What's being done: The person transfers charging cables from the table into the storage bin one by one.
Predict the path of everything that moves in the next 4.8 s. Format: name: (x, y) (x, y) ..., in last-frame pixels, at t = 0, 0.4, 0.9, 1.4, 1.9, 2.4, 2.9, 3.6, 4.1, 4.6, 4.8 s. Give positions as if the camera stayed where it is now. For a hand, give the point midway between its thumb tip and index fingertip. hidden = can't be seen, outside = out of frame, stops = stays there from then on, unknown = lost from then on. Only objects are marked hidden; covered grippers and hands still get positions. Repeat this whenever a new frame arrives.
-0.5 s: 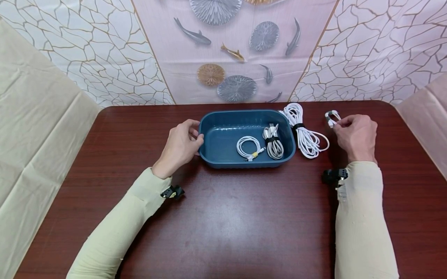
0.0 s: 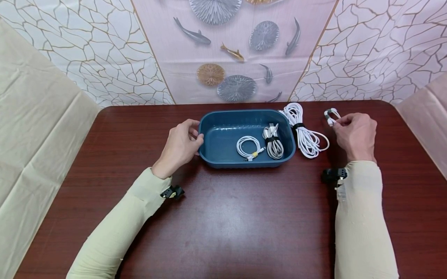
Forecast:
short white cable with green tie: (332, 117) (329, 116) (328, 115) (327, 114) (327, 112) (323, 112) (320, 110) (315, 110) (312, 108) (310, 106) (309, 106)
right hand: (340, 124) (338, 123) (337, 123) (336, 122) (336, 120) (333, 118) (330, 117) (324, 117) (323, 115) (319, 114) (319, 114)

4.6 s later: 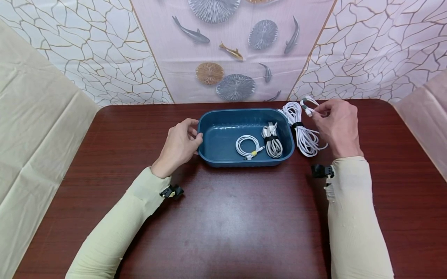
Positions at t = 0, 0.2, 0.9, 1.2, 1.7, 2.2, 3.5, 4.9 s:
short white cable with green tie: (309, 105) (308, 105) (305, 104) (304, 103) (301, 103) (298, 101) (290, 101) (282, 104)
right hand: (318, 113) (317, 113) (316, 111) (315, 111) (312, 111) (309, 111) (303, 111) (295, 112)

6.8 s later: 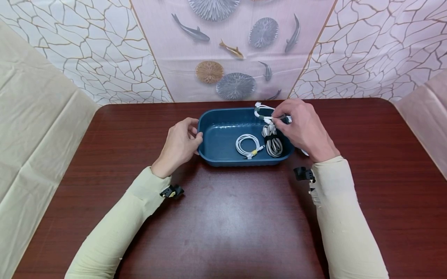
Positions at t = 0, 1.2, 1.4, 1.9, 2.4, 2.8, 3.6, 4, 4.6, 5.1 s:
short white cable with green tie: (265, 112) (256, 116) (254, 116) (252, 119) (249, 123) (249, 126) (248, 128) (248, 130) stops
right hand: (279, 119) (270, 123) (268, 123) (266, 126) (264, 128) (262, 129) (262, 131) (262, 131) (265, 134) (265, 132)

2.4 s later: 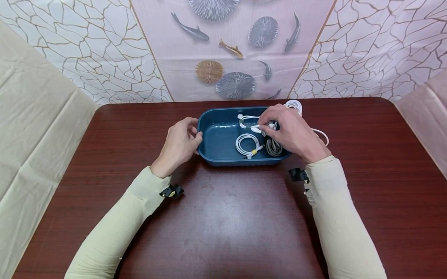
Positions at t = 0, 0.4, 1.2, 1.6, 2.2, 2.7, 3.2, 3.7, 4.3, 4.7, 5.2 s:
short white cable with green tie: (249, 122) (248, 125) (248, 128) (248, 129) (249, 133) (249, 132) (248, 132) (247, 131) stops
right hand: (264, 127) (262, 129) (262, 130) (262, 131) (265, 133) (265, 132) (260, 138) (261, 138) (259, 134) stops

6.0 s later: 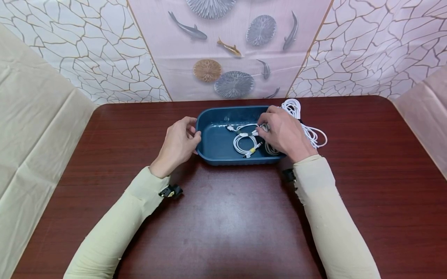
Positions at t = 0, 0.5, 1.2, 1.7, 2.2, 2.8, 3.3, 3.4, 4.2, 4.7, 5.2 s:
right hand: (263, 127) (267, 125) (274, 121) (278, 119) (283, 118) (289, 116) (293, 116) (293, 115) (299, 115) (304, 115) (302, 116)

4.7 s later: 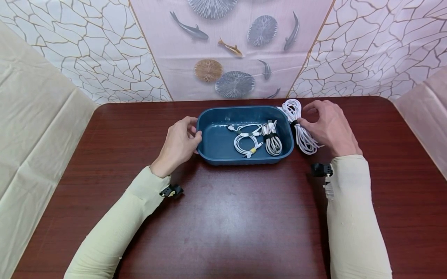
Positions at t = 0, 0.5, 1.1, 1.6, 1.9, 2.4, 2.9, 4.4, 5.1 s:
right hand: (305, 115) (303, 116) (301, 119) (302, 121) (301, 123) (299, 126) (301, 126) (303, 123) (304, 119)

